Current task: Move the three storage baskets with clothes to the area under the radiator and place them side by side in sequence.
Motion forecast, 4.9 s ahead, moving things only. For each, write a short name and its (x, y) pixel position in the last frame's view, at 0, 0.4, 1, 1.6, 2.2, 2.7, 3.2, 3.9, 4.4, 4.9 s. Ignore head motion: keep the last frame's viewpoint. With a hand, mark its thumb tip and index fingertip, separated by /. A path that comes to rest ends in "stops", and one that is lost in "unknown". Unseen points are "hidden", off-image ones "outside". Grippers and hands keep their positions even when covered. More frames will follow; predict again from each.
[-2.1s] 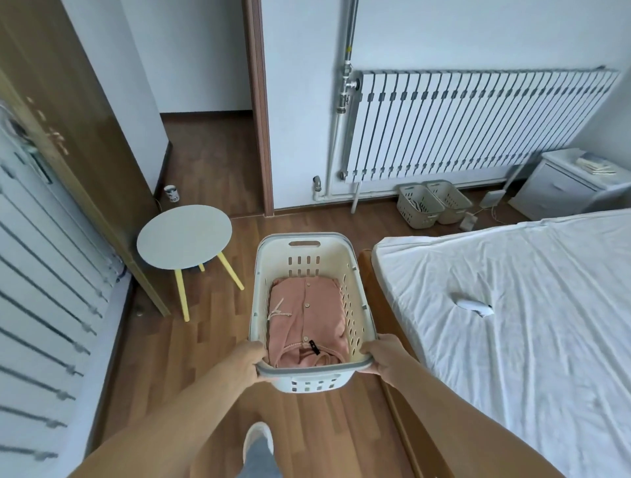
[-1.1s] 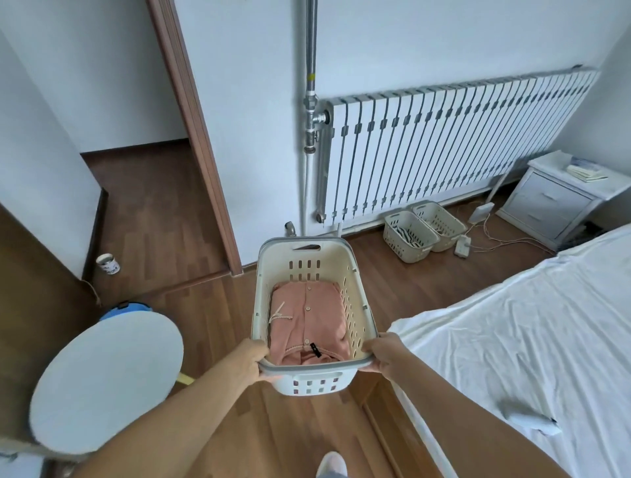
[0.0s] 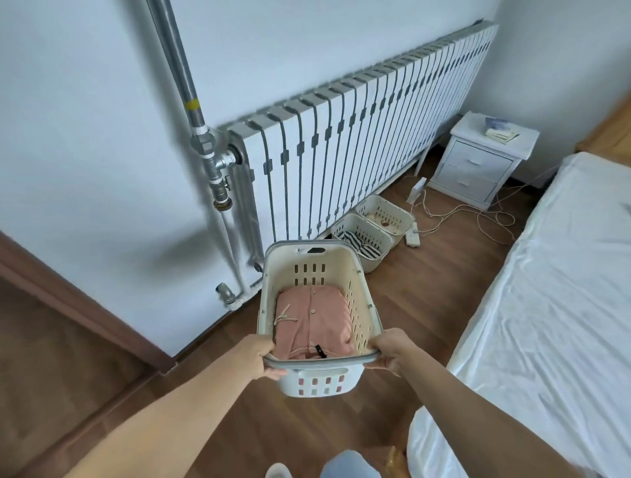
white basket with pink garment: (315, 316) (345, 278) (365, 244) (364, 231) (360, 264) (345, 277) (334, 283) (331, 276) stops
left hand: (273, 359)/(276, 356) (314, 290)/(315, 293) (344, 243)/(345, 248) (355, 225)/(354, 230) (372, 265)/(371, 262) (357, 282)/(353, 277) (346, 292)/(341, 291) (344, 287)/(338, 287) (344, 287)/(337, 289) (340, 271)/(329, 278)
right hand: (368, 349)/(368, 345) (391, 290)/(391, 289) (409, 240)/(408, 241) (403, 214)/(401, 216) (396, 238)/(392, 239) (378, 260)/(375, 260) (367, 272)/(365, 271) (365, 269)/(364, 268) (365, 269)/(364, 268) (369, 255)/(372, 259)

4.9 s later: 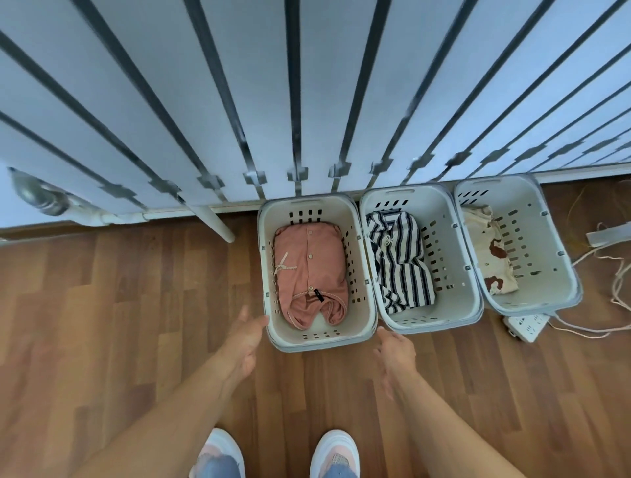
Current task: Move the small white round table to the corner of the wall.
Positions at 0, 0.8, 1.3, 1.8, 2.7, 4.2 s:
right hand: (375, 328)/(381, 331) (302, 180)/(283, 252) unknown

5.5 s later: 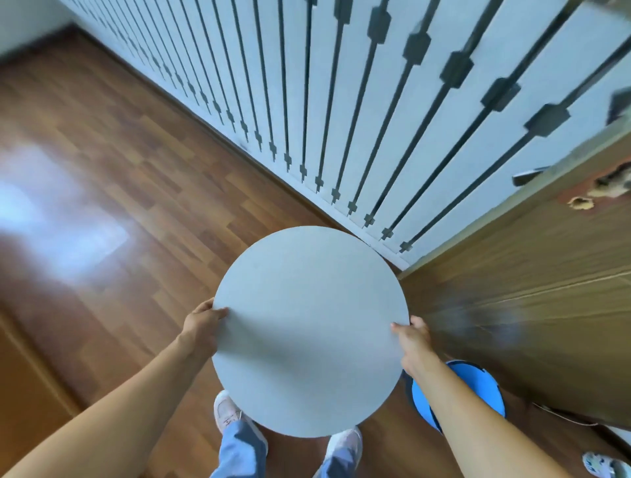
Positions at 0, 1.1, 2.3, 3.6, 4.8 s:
small white round table: (311, 330) (1, 188) outside outside outside
left hand: (224, 309)/(221, 297) outside outside outside outside
right hand: (386, 327)/(390, 318) (97, 128)/(100, 116) outside outside outside

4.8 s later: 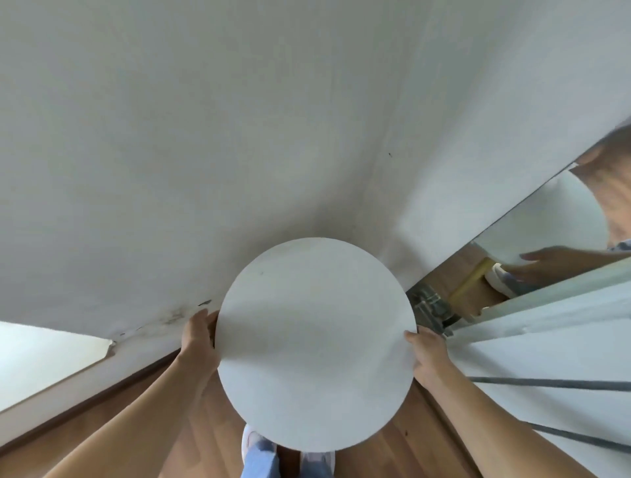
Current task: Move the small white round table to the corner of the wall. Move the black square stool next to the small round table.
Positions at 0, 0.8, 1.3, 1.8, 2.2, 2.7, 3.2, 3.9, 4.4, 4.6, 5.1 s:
small white round table: (317, 344) (331, 298) (340, 295) (340, 293) (334, 295) (334, 295) (334, 295) (334, 295) (334, 295) (334, 295) hidden
left hand: (211, 311)/(231, 311) (264, 275)/(273, 271) (276, 280)/(283, 269) (277, 269)/(279, 262) (302, 301)/(297, 267) (308, 327)/(310, 282) (292, 300)/(278, 273) (6, 374)/(6, 342) unknown
right hand: (402, 336)/(400, 328) (399, 313)/(401, 307) (408, 310)/(411, 303) (399, 313)/(406, 304) (372, 316)/(396, 292) (355, 326)/(375, 295) (346, 314)/(362, 283) (154, 327)/(184, 279) outside unknown

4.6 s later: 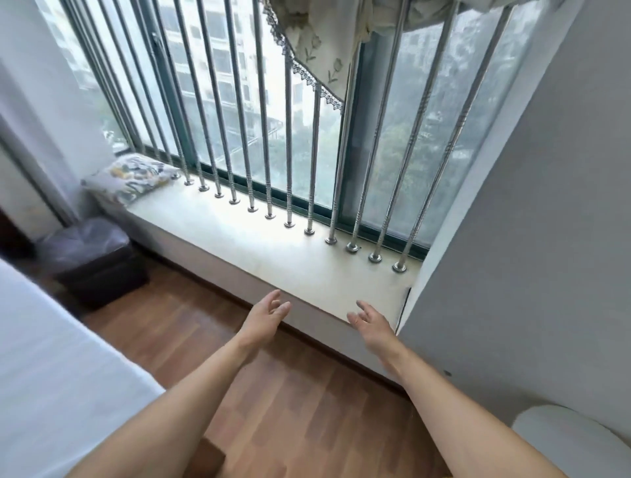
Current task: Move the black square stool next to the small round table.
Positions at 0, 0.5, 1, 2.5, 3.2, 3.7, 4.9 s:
left hand: (285, 302)/(277, 289) (196, 279)/(188, 275) (175, 232)/(166, 234) (50, 181)/(44, 187) (21, 196)/(16, 203) (43, 231)/(28, 240) (24, 220)/(16, 223)
right hand: (344, 313)/(352, 302) (256, 267)/(264, 260) (225, 214)/(229, 212) (97, 164)/(104, 168) (73, 183)/(83, 187) (89, 218)/(105, 218) (80, 203)/(92, 201)

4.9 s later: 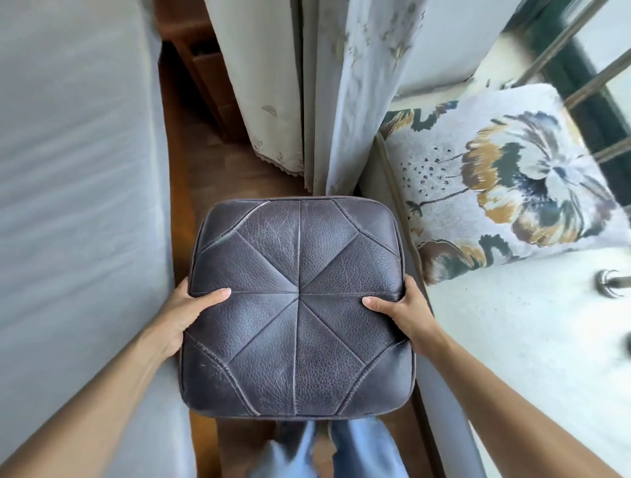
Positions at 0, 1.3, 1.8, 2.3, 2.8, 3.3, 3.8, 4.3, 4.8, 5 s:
black square leather stool: (298, 304) outside hidden hidden hidden hidden outside outside outside outside

